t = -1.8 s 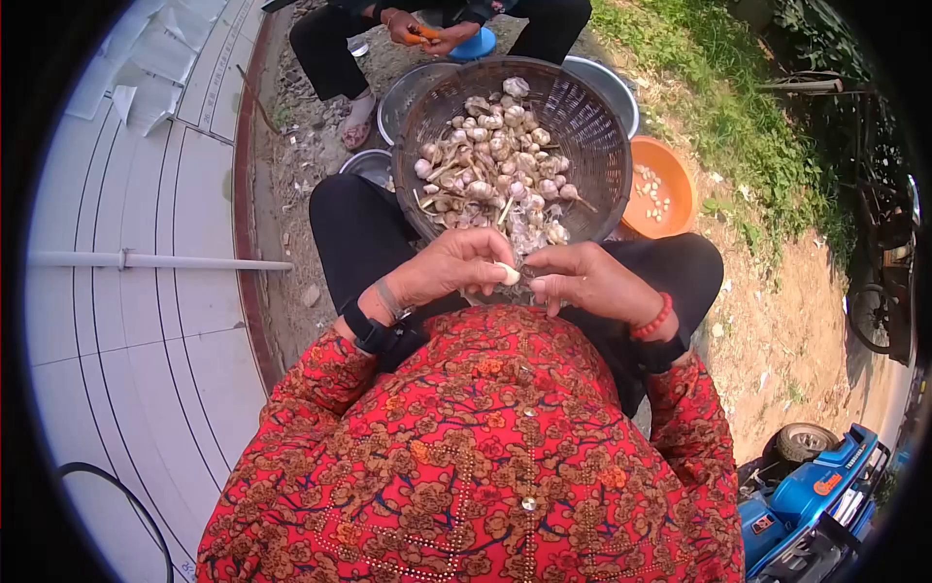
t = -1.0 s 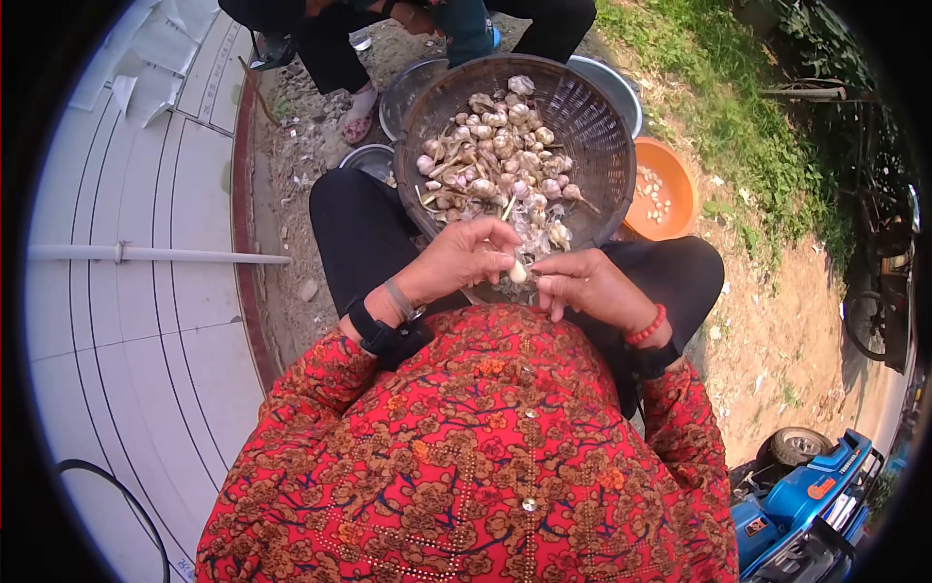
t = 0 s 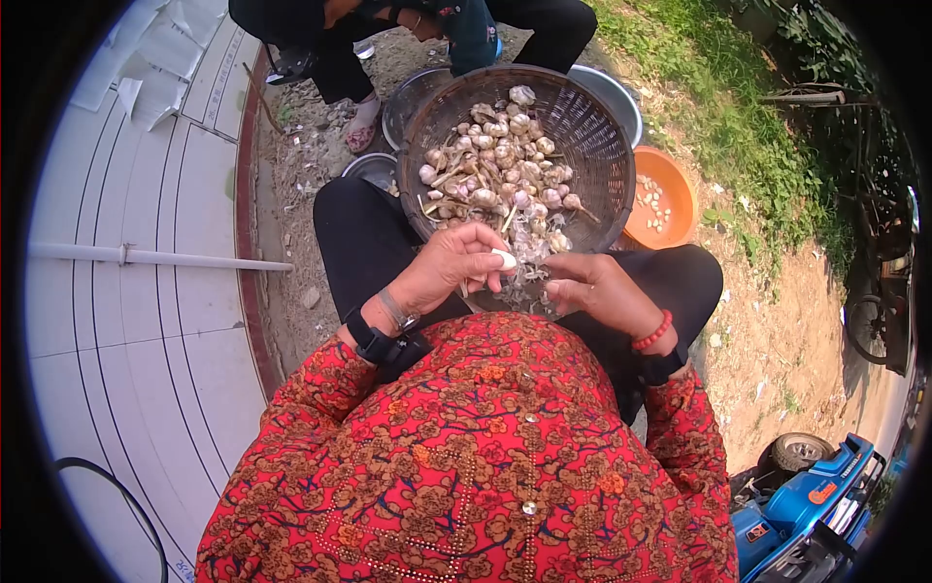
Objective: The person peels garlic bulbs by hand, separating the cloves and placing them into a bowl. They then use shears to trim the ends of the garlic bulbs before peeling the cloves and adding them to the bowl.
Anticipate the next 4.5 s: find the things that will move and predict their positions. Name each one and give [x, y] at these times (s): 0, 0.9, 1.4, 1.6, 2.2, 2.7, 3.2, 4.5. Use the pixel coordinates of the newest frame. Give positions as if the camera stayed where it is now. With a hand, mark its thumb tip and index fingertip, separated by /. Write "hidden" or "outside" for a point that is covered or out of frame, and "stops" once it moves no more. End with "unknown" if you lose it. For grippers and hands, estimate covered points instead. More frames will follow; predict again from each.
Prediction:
small metal knife: [543, 268] [600, 240] [682, 215] [694, 219] [578, 209] [544, 233] [528, 266] [529, 257]
plump white garlic clove: [504, 261] [586, 222] hidden hidden hidden hidden hidden hidden
garlic clove with papery skin: hidden hidden [482, 218] [489, 215] [521, 229] [506, 237] [506, 258] [510, 245]
left hand: [500, 258]/[504, 252] [514, 222]/[520, 216] [488, 220]/[493, 210] [489, 212]/[496, 206] [527, 240]/[528, 213] [506, 236]/[516, 227] [502, 255]/[513, 248] [510, 250]/[522, 239]
right hand: [551, 287]/[544, 271] [596, 203]/[578, 207] [696, 189]/[689, 191] [705, 192]/[698, 197] [593, 218]/[577, 204] [542, 258]/[539, 232] [533, 284]/[526, 256] [538, 261]/[520, 266]

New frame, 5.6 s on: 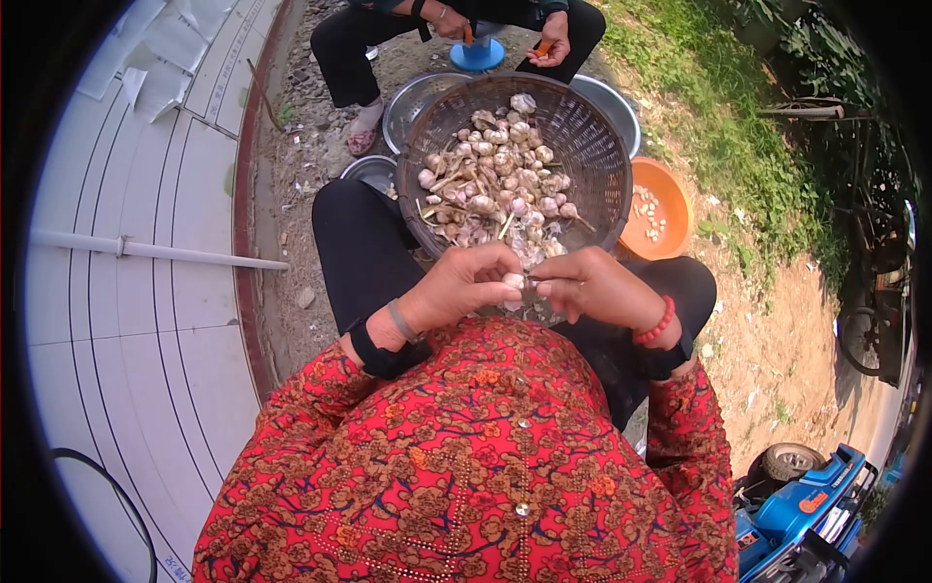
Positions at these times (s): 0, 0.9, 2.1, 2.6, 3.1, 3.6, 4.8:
small metal knife: [534, 280] [549, 275] [525, 265] [538, 269] [556, 245] [678, 235] [568, 214]
garlic clove with papery skin: [514, 283] [512, 262] [506, 253] [482, 235] [518, 260] [671, 210] hidden
left hand: [515, 295]/[516, 279] [504, 266]/[511, 249] [509, 256]/[518, 247] [472, 223]/[491, 229] [526, 277]/[536, 251] [482, 251]/[486, 243] [506, 236]/[511, 212]
right hand: [543, 289]/[532, 285] [563, 264]/[549, 242] [532, 275]/[520, 264] [545, 298]/[535, 268] [537, 251]/[520, 247] [677, 208]/[673, 207] [547, 231]/[546, 222]

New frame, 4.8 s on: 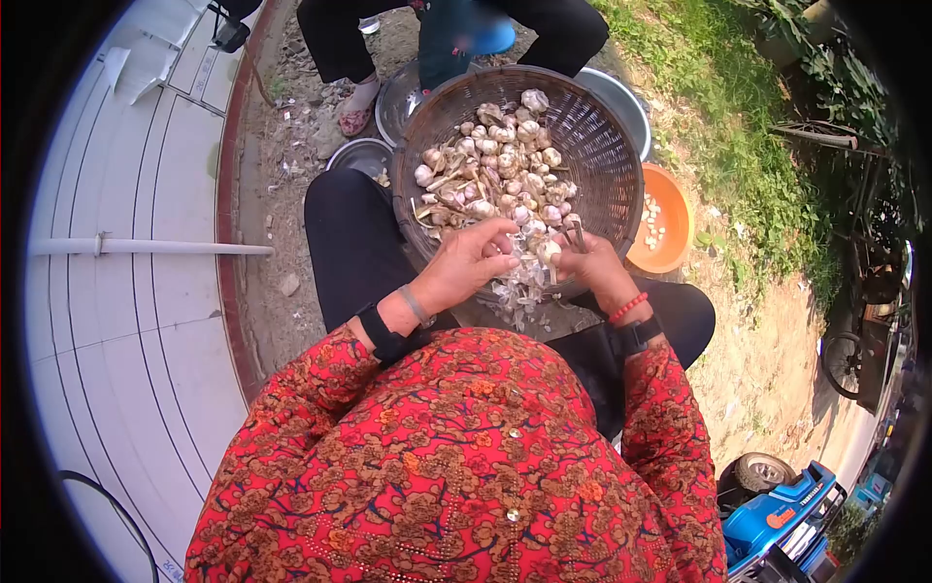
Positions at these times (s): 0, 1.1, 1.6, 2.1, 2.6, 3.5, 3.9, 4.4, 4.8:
small metal knife: [577, 238] [562, 276] [555, 282] [590, 256] [567, 259] [519, 266] [524, 272] [528, 287] [540, 289]
pale garlic clove: [549, 252] [524, 290] [524, 288] [562, 251] [526, 254] [508, 245] [490, 241] [491, 273] [499, 283]
left hand: [511, 262]/[518, 234] [515, 282]/[514, 283] [511, 289]/[503, 283] [491, 303]/[487, 299] [517, 267]/[523, 248] [502, 244]/[511, 239] [481, 241]/[493, 221] [495, 278]/[499, 258] [504, 286]/[507, 274]
right hand: [553, 254]/[552, 243] [535, 287]/[528, 281] [524, 294]/[524, 287] [564, 258]/[564, 246] [531, 268]/[527, 261] [527, 276]/[526, 271] [546, 310]/[532, 286] [532, 321]/[527, 282] [540, 311]/[540, 279]

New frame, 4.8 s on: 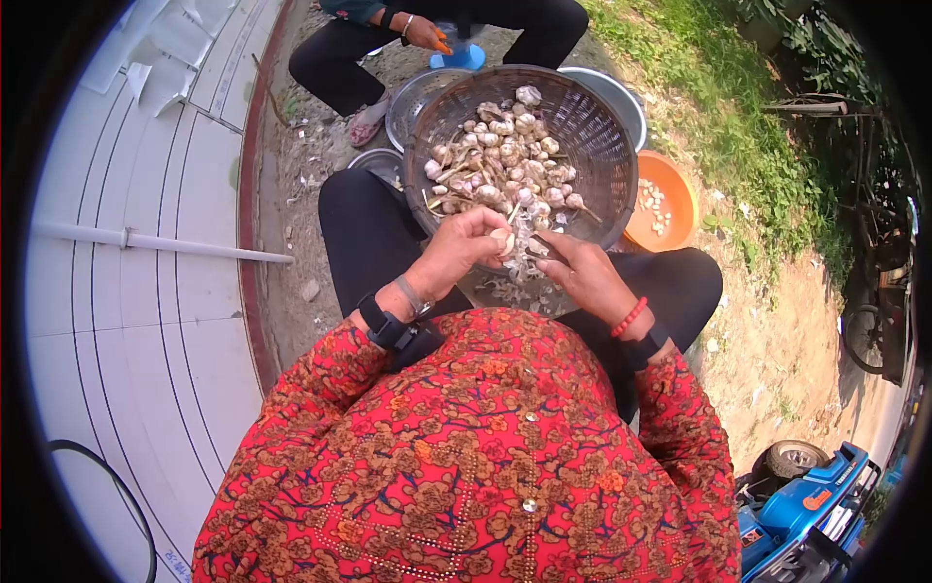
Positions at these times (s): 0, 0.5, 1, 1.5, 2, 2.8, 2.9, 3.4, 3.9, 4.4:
small metal knife: [542, 243] [535, 264] [541, 276] [545, 268] [542, 253] [539, 251] [537, 253] [537, 260] stops
pale garlic clove: [502, 239] [512, 260] [518, 271] [529, 265] [530, 246] [519, 241] [519, 242] [520, 253] stops
left hand: [507, 241]/[510, 232] [514, 266]/[519, 258] [517, 280]/[526, 271] [514, 255]/[519, 248] [531, 254]/[537, 240] [507, 235]/[517, 232] [507, 237]/[515, 235] [510, 246]/[521, 245] stops
right hand: [544, 263]/[541, 236] [543, 274]/[531, 268] [546, 285]/[536, 287] [555, 275]/[539, 272] [553, 256]/[536, 251] [547, 265]/[533, 253] [545, 265]/[530, 255] [547, 266]/[530, 261] [548, 268]/[530, 258] [546, 272]/[530, 265]

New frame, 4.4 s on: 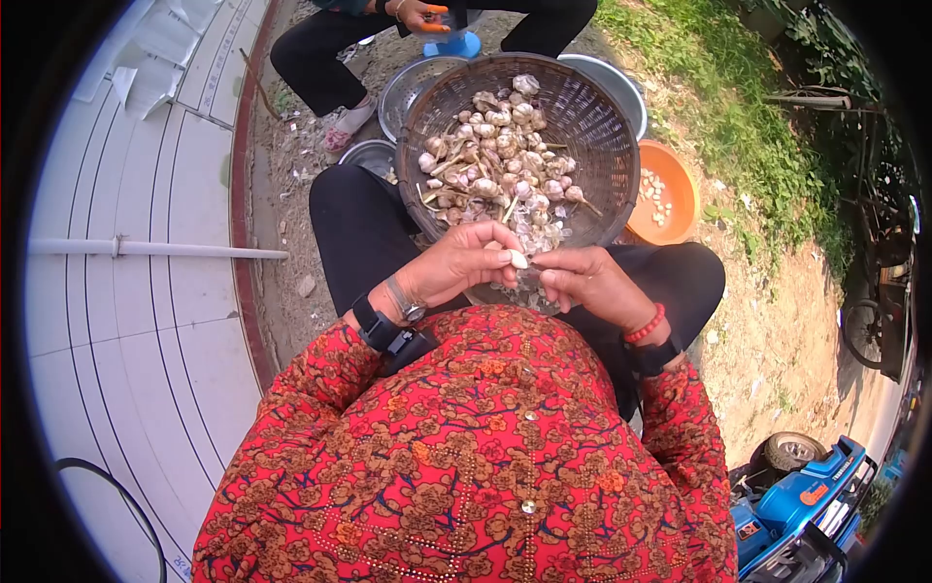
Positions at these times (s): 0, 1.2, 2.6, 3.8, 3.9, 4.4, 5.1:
small metal knife: [536, 267] [530, 253] [563, 237] [551, 209] [549, 208] [589, 199] [573, 206]
pale garlic clove: [518, 259] [516, 240] [532, 250] [523, 222] [523, 220] [562, 210] [544, 221]
left hand: [509, 253]/[519, 250] [501, 231]/[519, 232] [523, 247]/[524, 241] [520, 211]/[516, 220] [518, 207]/[516, 216] [509, 203]/[511, 202] [540, 225]/[536, 228]
right hand: [545, 275]/[529, 267] [539, 259]/[524, 252] [537, 256]/[539, 250] [525, 225]/[525, 217] [525, 225]/[524, 216] [570, 203]/[563, 200] [556, 215]/[546, 211]

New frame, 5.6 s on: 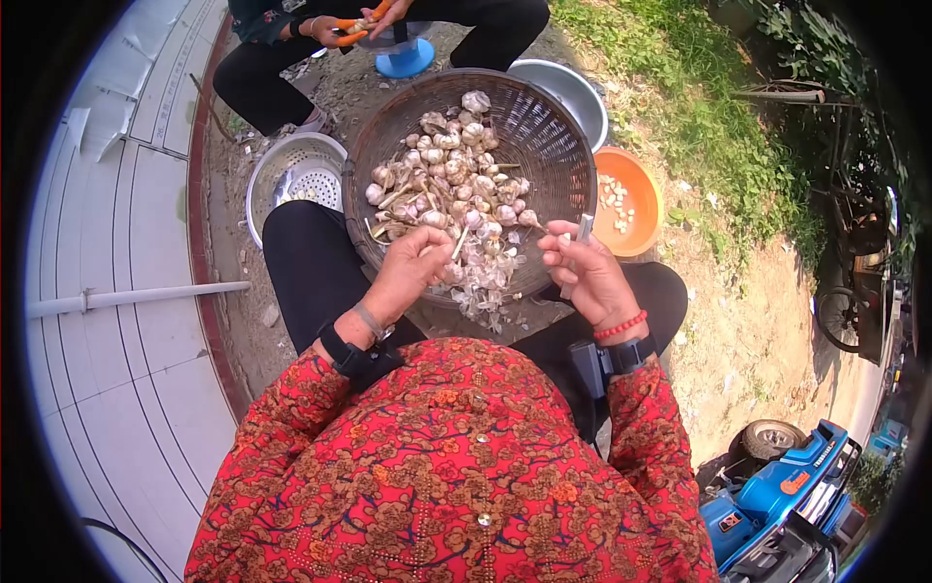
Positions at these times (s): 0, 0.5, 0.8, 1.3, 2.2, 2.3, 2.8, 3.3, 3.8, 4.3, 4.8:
small metal knife: [584, 230] [675, 240] [638, 218] [471, 295] [479, 333] [482, 334] [484, 346] [478, 322] [486, 321] [477, 330] [481, 330]
small slender garlic clove: hidden [436, 261] [449, 266] [446, 282] [456, 328] [458, 329] [462, 337] [466, 317] [441, 294] [456, 328] [463, 334]
left hand: [454, 252]/[453, 250] [442, 262]/[445, 250] [447, 259]/[454, 256] [442, 277]/[452, 269] [458, 332]/[460, 322] [461, 334]/[463, 323] [463, 340]/[466, 332] [469, 327]/[474, 306] [433, 291]/[445, 280] [456, 339]/[463, 323] [459, 341]/[466, 330]
right hand: [564, 241]/[554, 228] [675, 219]/[671, 219] [626, 219]/[629, 198] [478, 325]/[468, 288] [480, 348]/[472, 332] [484, 350]/[473, 337] [486, 357]/[472, 352] [483, 332]/[469, 322] [490, 333]/[488, 317] [485, 349]/[479, 331] [488, 345]/[477, 332]

